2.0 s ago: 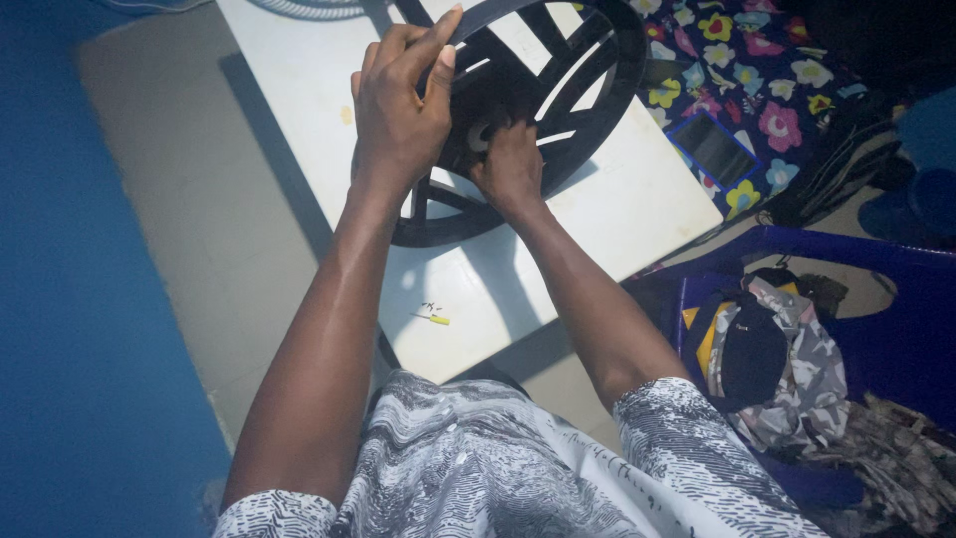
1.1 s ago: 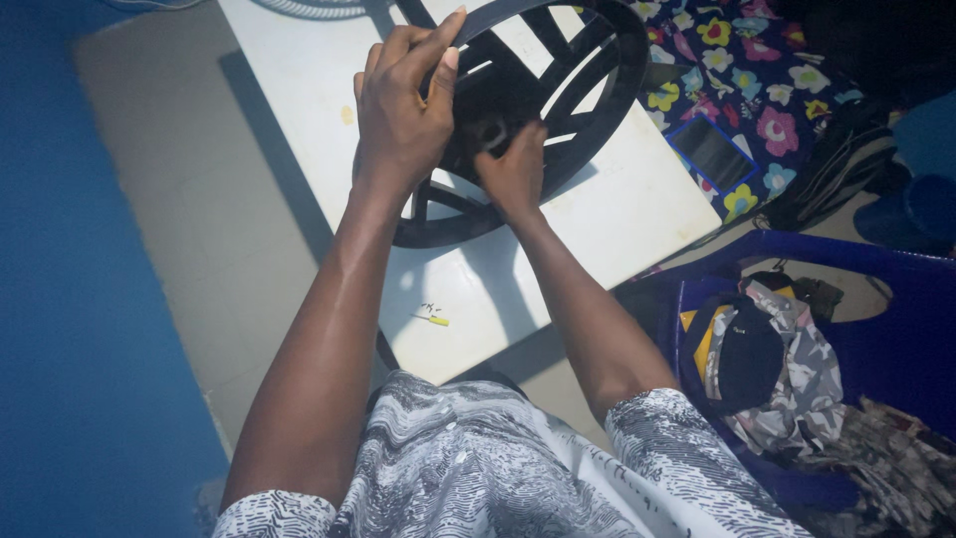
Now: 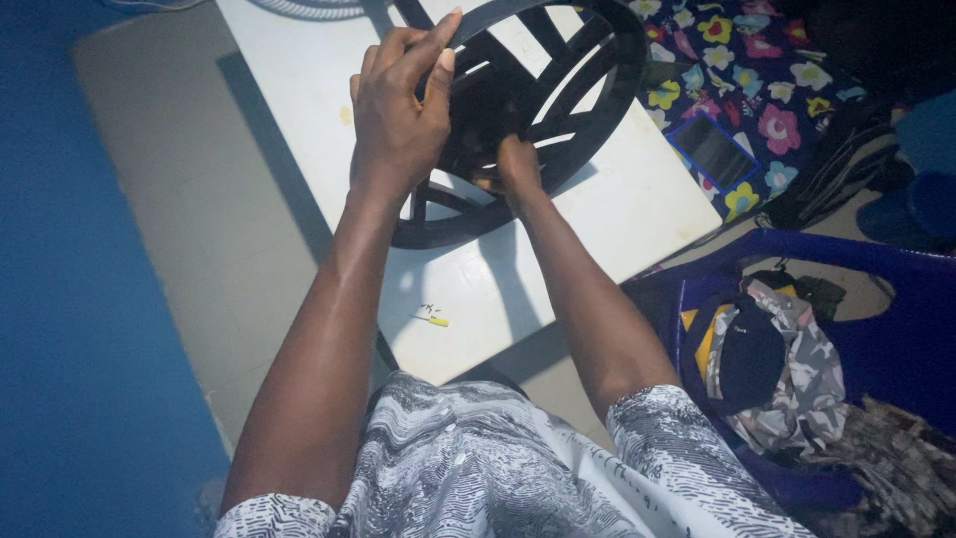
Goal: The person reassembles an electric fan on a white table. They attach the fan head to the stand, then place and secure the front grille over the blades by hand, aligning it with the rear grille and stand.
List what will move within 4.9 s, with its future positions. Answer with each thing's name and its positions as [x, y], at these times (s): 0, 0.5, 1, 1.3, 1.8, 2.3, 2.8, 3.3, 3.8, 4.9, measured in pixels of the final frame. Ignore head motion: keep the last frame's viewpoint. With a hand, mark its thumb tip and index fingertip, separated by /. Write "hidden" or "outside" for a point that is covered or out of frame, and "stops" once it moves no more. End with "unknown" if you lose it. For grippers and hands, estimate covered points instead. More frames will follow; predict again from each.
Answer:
black pedestal fan with round base: [497, 99] [500, 96] [498, 95] [497, 95] [501, 96] [500, 92] [498, 91] [502, 86] [502, 88] [463, 96]
left hand: [450, 54]/[459, 12] [452, 53]/[457, 14] [449, 56]/[458, 19] [448, 56]/[454, 15] [452, 57]/[460, 18] [449, 53]/[458, 12] [447, 52]/[455, 10] [464, 45]/[448, 8] [467, 52]/[446, 13] [435, 57]/[416, 42]
right hand: [507, 136]/[491, 146] [473, 160]/[498, 130] [506, 114]/[484, 142] [501, 134]/[510, 134] [472, 159]/[500, 138] [474, 137]/[501, 119] [491, 101]/[480, 112] [457, 133]/[479, 116] [467, 123]/[477, 104] [454, 155]/[490, 118]

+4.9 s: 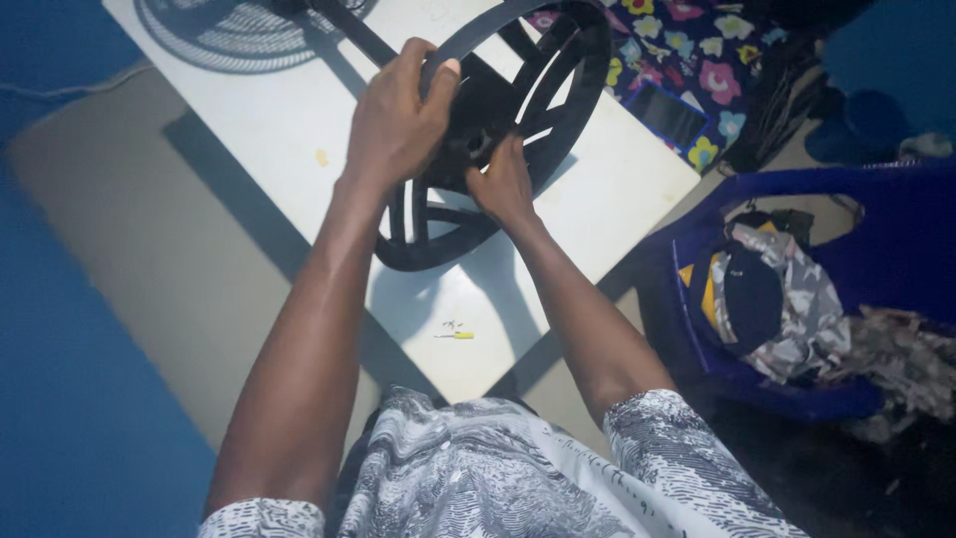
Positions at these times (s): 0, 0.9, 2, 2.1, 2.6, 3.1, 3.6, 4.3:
black pedestal fan with round base: [475, 97] [502, 87] [519, 79] [519, 78] [522, 85] [524, 100] [458, 1] [458, 1]
round base locking nut: [476, 145] [504, 133] [558, 101] [558, 101] [556, 113] [570, 126] [622, 123] [622, 123]
left hand: [451, 64]/[433, 57] [487, 59]/[449, 90] [507, 52]/[465, 85] [507, 50]/[465, 84] [509, 54]/[464, 76] [507, 81]/[465, 88] [512, 110]/[474, 84] [513, 151]/[481, 110]
right hand: [468, 162]/[497, 127] [482, 133]/[479, 111] [493, 100]/[494, 120] [495, 100]/[489, 121] [496, 108]/[495, 123] [503, 132]/[501, 142] [564, 140]/[586, 135] [630, 120]/[622, 123]

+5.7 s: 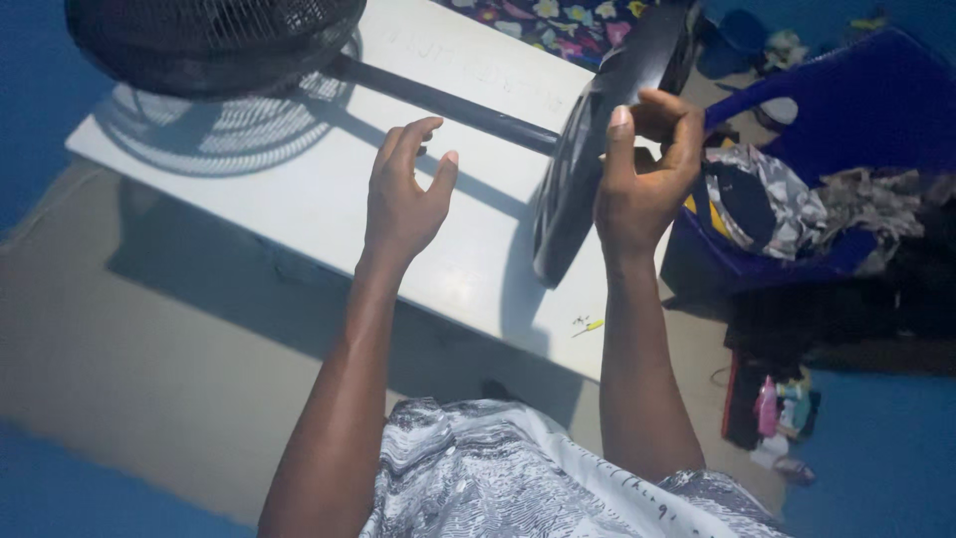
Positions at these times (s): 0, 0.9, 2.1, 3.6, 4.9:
black pedestal fan with round base: [418, 96] [418, 96] [407, 145] [409, 121] [393, 82]
left hand: [455, 157]/[440, 121] [470, 97]/[471, 73] [498, 139]/[508, 126] [499, 137]/[501, 133] [410, 129]/[401, 79]
right hand: [619, 113]/[641, 100] [480, 105]/[492, 92] [513, 137]/[559, 119] [540, 145]/[561, 134] [488, 149]/[526, 118]

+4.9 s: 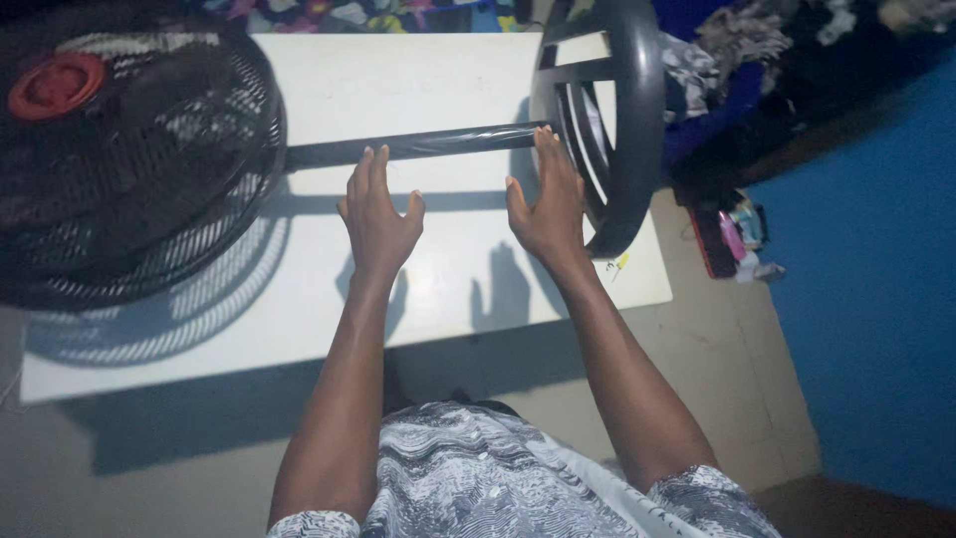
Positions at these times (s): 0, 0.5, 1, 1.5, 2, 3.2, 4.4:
black pedestal fan with round base: [373, 148] [373, 148] [371, 178] [367, 180] [359, 174] [385, 155] [425, 158]
black front grille with orange logo: [90, 127] [90, 127] [61, 152] [54, 157] [55, 149] [113, 137] [156, 142]
left hand: [414, 198]/[380, 149] [357, 214]/[331, 197] [307, 196]/[318, 195] [303, 190]/[311, 198] [294, 174]/[305, 186] [323, 162]/[329, 172] [402, 184]/[388, 189]
right hand: [513, 186]/[543, 133] [432, 205]/[449, 182] [415, 166]/[430, 174] [417, 165]/[417, 174] [411, 159]/[414, 166] [437, 139]/[444, 152] [457, 158]/[457, 172]

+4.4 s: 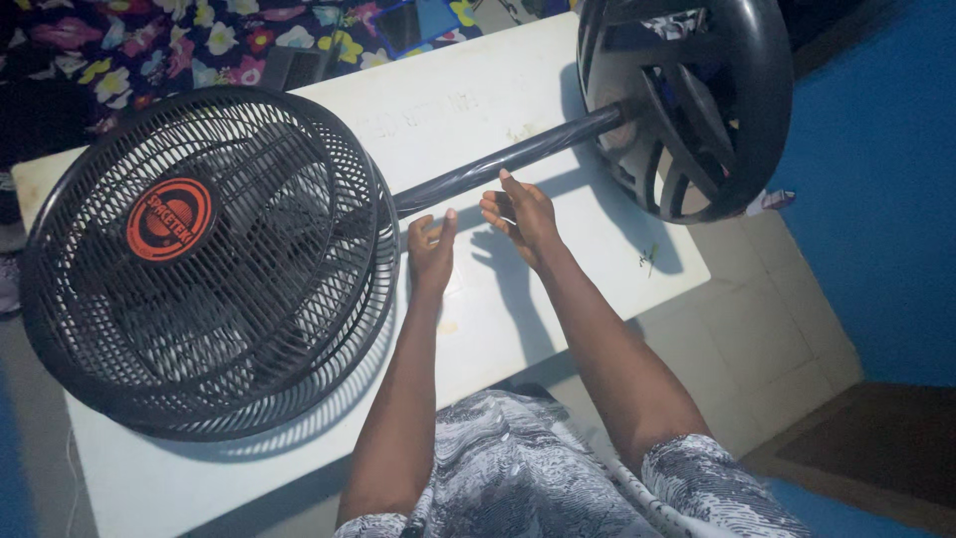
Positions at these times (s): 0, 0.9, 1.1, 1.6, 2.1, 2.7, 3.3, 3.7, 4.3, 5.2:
left hand: [451, 212]/[429, 218] [496, 243]/[463, 230] [499, 266]/[458, 248] [450, 343]/[407, 319] [334, 454]/[309, 431] [295, 450]/[297, 431] [212, 377]/[194, 364] [129, 356]/[97, 344] [23, 340]/outside [1, 354]/outside
right hand: [506, 174]/[502, 187] [581, 211]/[559, 216] [590, 219]/[567, 220] [559, 284]/[532, 271] [465, 393]/[453, 372] [428, 369]/[418, 354] [376, 267]/[372, 259] [351, 226]/[354, 218] [267, 233]/[278, 224] [210, 245]/[223, 235]

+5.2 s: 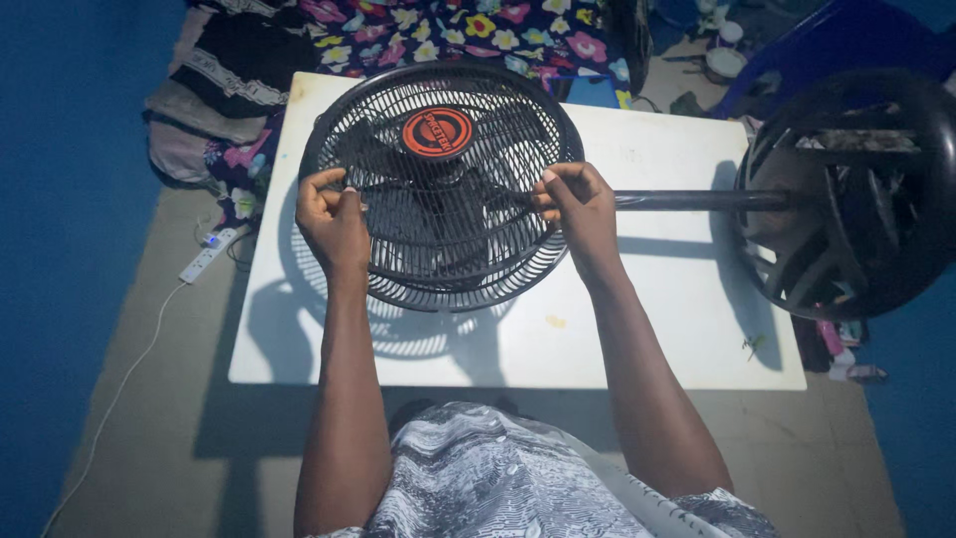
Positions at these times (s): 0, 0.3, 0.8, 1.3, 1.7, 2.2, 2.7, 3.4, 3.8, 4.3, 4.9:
black front grille with orange logo: [441, 157] [441, 157] [437, 156] [444, 162] [447, 150] [518, 136] [607, 145] [666, 157] [670, 160] [666, 177] [677, 183]
left hand: [351, 192]/[340, 175] [343, 197]/[330, 180] [346, 199]/[301, 209] [366, 210]/[307, 215] [365, 205]/[307, 204] [424, 181]/[379, 162] [523, 193]/[492, 154] [609, 208]/[582, 153] [615, 206]/[587, 142] [607, 215]/[562, 155] [626, 234]/[581, 193]
right hand: [549, 174]/[547, 173] [552, 174]/[552, 172] [547, 184]/[590, 180] [543, 200]/[572, 208] [555, 203]/[566, 207] [633, 212]/[633, 222] [691, 259]/[701, 248] [737, 271]/[745, 252] [732, 277]/[734, 265] [727, 290]/[733, 273] [721, 288]/[732, 273]

